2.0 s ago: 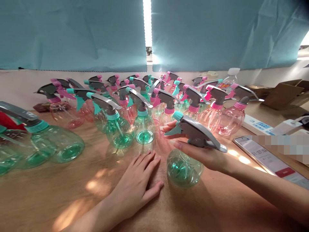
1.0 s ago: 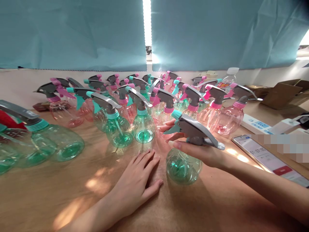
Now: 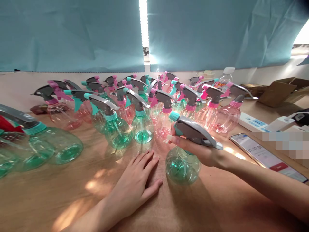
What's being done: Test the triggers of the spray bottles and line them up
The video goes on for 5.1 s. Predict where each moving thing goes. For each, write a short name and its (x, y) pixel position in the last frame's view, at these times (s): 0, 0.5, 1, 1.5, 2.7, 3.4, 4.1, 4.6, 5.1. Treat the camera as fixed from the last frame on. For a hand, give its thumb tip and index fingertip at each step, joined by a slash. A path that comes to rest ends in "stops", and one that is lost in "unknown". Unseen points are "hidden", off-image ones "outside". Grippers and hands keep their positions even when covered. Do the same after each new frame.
right hand: (170, 141)/(171, 141) (170, 142)/(162, 131) (170, 142)/(160, 130) (170, 142)/(161, 128) (170, 143)/(162, 132) (170, 142)/(161, 132) (170, 144)/(162, 130) (170, 147)/(170, 142) (170, 149)/(158, 129)

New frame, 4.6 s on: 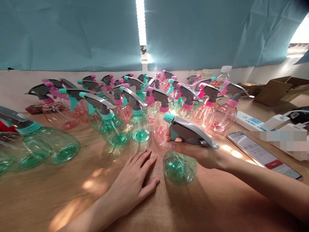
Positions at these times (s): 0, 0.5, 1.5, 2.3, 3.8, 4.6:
right hand: (167, 146)/(167, 141) (166, 148)/(153, 128) (166, 148)/(159, 140) (166, 147)/(158, 132) (169, 148)/(168, 130) (168, 147)/(167, 130)

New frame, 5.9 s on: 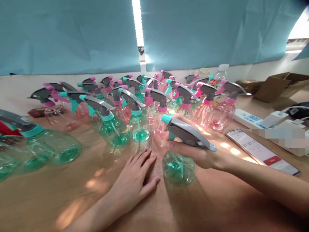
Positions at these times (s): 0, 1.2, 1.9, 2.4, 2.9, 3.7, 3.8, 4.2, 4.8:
green spray bottle with grey and teal trigger: hidden (77, 185) (82, 142) (82, 135) stops
green spray bottle with grey and teal trigger: (112, 126) (112, 126) (110, 131) (113, 131) (110, 153) (189, 179) (194, 174) (187, 162) (181, 156)
left hand: (157, 176)/(157, 156) (82, 191)/(78, 172) (79, 147)/(68, 141) (81, 142)/(70, 133) (87, 176)/(82, 153) (212, 225)/(189, 165) (220, 220)/(197, 162) (199, 203)/(182, 150) (169, 191)/(162, 154)

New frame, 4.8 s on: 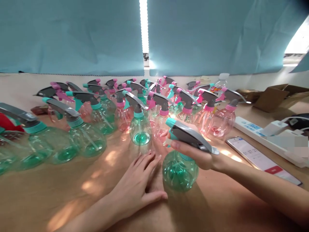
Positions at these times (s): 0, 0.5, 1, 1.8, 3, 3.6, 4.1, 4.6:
left hand: (168, 197)/(162, 158) (164, 190)/(162, 159) stops
right hand: (170, 145)/(174, 147) (168, 146)/(159, 137) (166, 150)/(157, 136) (166, 147)/(156, 134) (168, 144)/(173, 149) (167, 150)/(154, 129) (166, 151)/(154, 125) (166, 150)/(154, 134)

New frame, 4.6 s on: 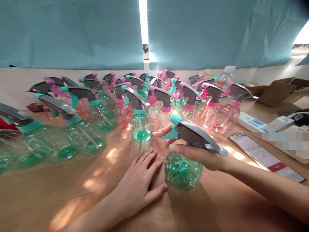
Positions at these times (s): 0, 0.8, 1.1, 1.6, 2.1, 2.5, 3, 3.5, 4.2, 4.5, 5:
green spray bottle with grey and teal trigger: (185, 159) (185, 160) (185, 160) (185, 160) (186, 161) (185, 163) (184, 162) (184, 162) (186, 161) (186, 157) (186, 151)
right hand: (170, 149)/(156, 133) (169, 149)/(155, 131) (170, 149)/(156, 131) (168, 148)/(157, 126) (170, 146)/(170, 146) (170, 152)/(160, 137) (171, 147)/(161, 134) (172, 150)/(161, 135) (172, 149)/(162, 136) (173, 144)/(161, 133) (175, 137)/(167, 131)

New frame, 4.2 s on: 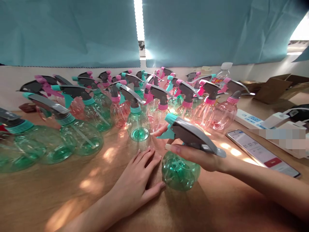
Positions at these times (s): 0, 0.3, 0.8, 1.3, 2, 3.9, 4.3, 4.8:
green spray bottle with grey and teal trigger: (182, 160) (183, 155) (183, 149) (184, 150) (183, 149) hidden (187, 162) (186, 160)
right hand: (168, 148)/(158, 135) (170, 143)/(158, 132) (172, 135)/(164, 130) (172, 134)/(164, 131) (170, 135)/(161, 121) unknown

